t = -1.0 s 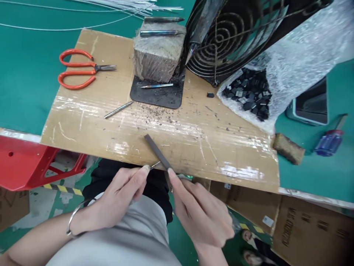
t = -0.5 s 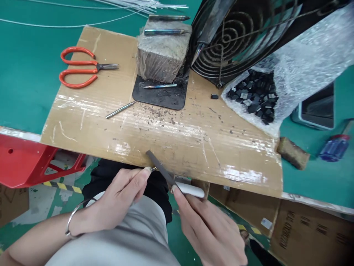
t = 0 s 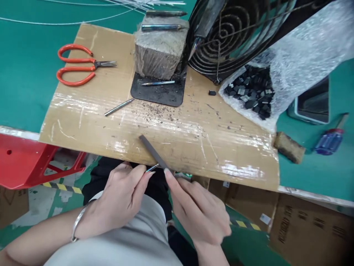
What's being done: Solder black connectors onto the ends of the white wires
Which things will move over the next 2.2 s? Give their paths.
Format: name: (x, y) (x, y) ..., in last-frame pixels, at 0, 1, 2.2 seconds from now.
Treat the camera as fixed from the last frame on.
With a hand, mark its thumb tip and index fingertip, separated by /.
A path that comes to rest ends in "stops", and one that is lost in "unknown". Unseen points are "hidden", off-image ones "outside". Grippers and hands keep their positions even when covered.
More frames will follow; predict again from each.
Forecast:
flat metal file: (156, 156) (158, 160) (163, 175)
right hand: (179, 185)/(168, 178) (183, 189)/(169, 181) (184, 192)/(170, 185)

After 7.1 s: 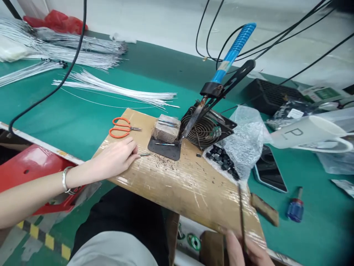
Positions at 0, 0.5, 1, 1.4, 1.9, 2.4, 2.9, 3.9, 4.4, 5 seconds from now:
flat metal file: hidden (198, 204) (189, 200) (186, 200) (187, 200) (187, 200) (186, 199) (176, 218) (174, 201) (171, 197)
metal soldering tip: (142, 155) (168, 234) (165, 231) (162, 228) (161, 229) (162, 229) (160, 227) (161, 208) stops
left hand: (136, 154)/(133, 157) (170, 233)/(158, 239) (174, 236)/(166, 251) (173, 236)/(161, 242) (171, 237)/(164, 256) (170, 239)/outside (165, 232)/(165, 247) (166, 208)/(158, 224) (161, 206)/(151, 238) (158, 209)/(149, 236)

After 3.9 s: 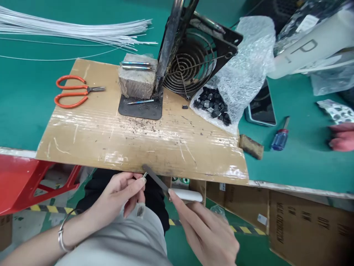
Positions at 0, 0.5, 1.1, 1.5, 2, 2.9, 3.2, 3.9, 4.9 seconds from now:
flat metal file: (159, 183) (155, 167) (151, 165) (185, 172) (221, 167) (207, 146) stops
metal soldering tip: (144, 176) (147, 172) (147, 174) (145, 175) (131, 158) (159, 122) (161, 98) (152, 100) (311, 187)
left hand: (147, 176)/(143, 191) (143, 175)/(136, 206) (141, 177)/(136, 204) (141, 182)/(139, 205) (120, 175)/(131, 169) (129, 132)/(133, 124) (123, 131)/(125, 132) (123, 131)/(127, 135) (113, 130)/(115, 137)
right hand: (184, 204)/(175, 192) (177, 188)/(170, 174) (173, 185)/(166, 171) (192, 187)/(196, 175) (212, 177)/(212, 183) (172, 127)/(178, 144) (164, 98)/(166, 110) (160, 102)/(157, 102) (332, 184)/(321, 187)

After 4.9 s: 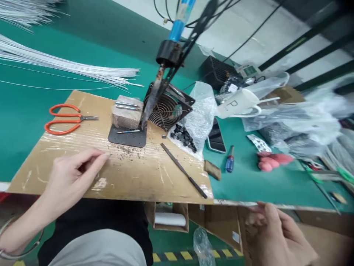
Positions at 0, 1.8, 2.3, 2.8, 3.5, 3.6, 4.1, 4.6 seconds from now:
metal soldering tip: hidden hidden hidden hidden (180, 86) (192, 90) (144, 133) (142, 131)
thin solder wire: hidden hidden outside outside (193, 234) (177, 229) (161, 213) (159, 208)
left hand: (105, 158)/(104, 164) (147, 223)/(148, 218) outside unknown

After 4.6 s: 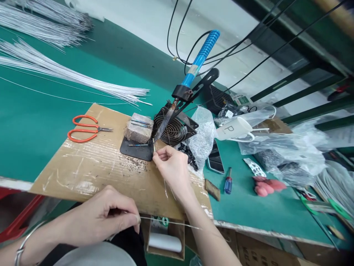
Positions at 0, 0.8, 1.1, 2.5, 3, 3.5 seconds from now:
flat metal file: (186, 189) (186, 189) (186, 189) (186, 189) (186, 189) (180, 182)
left hand: (141, 217)/(136, 237) (141, 217)/(136, 236) (140, 218)/(135, 237) outside (89, 160)/(86, 180) (92, 165)/(87, 185)
right hand: (157, 155)/(157, 160) (154, 141)/(153, 145) (161, 152)/(159, 156) unknown

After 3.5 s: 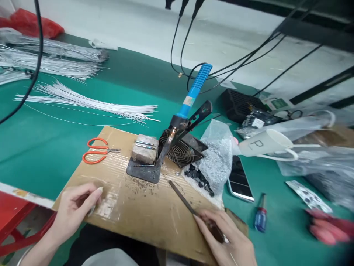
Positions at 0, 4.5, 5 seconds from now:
flat metal file: (191, 208) (279, 219) hidden

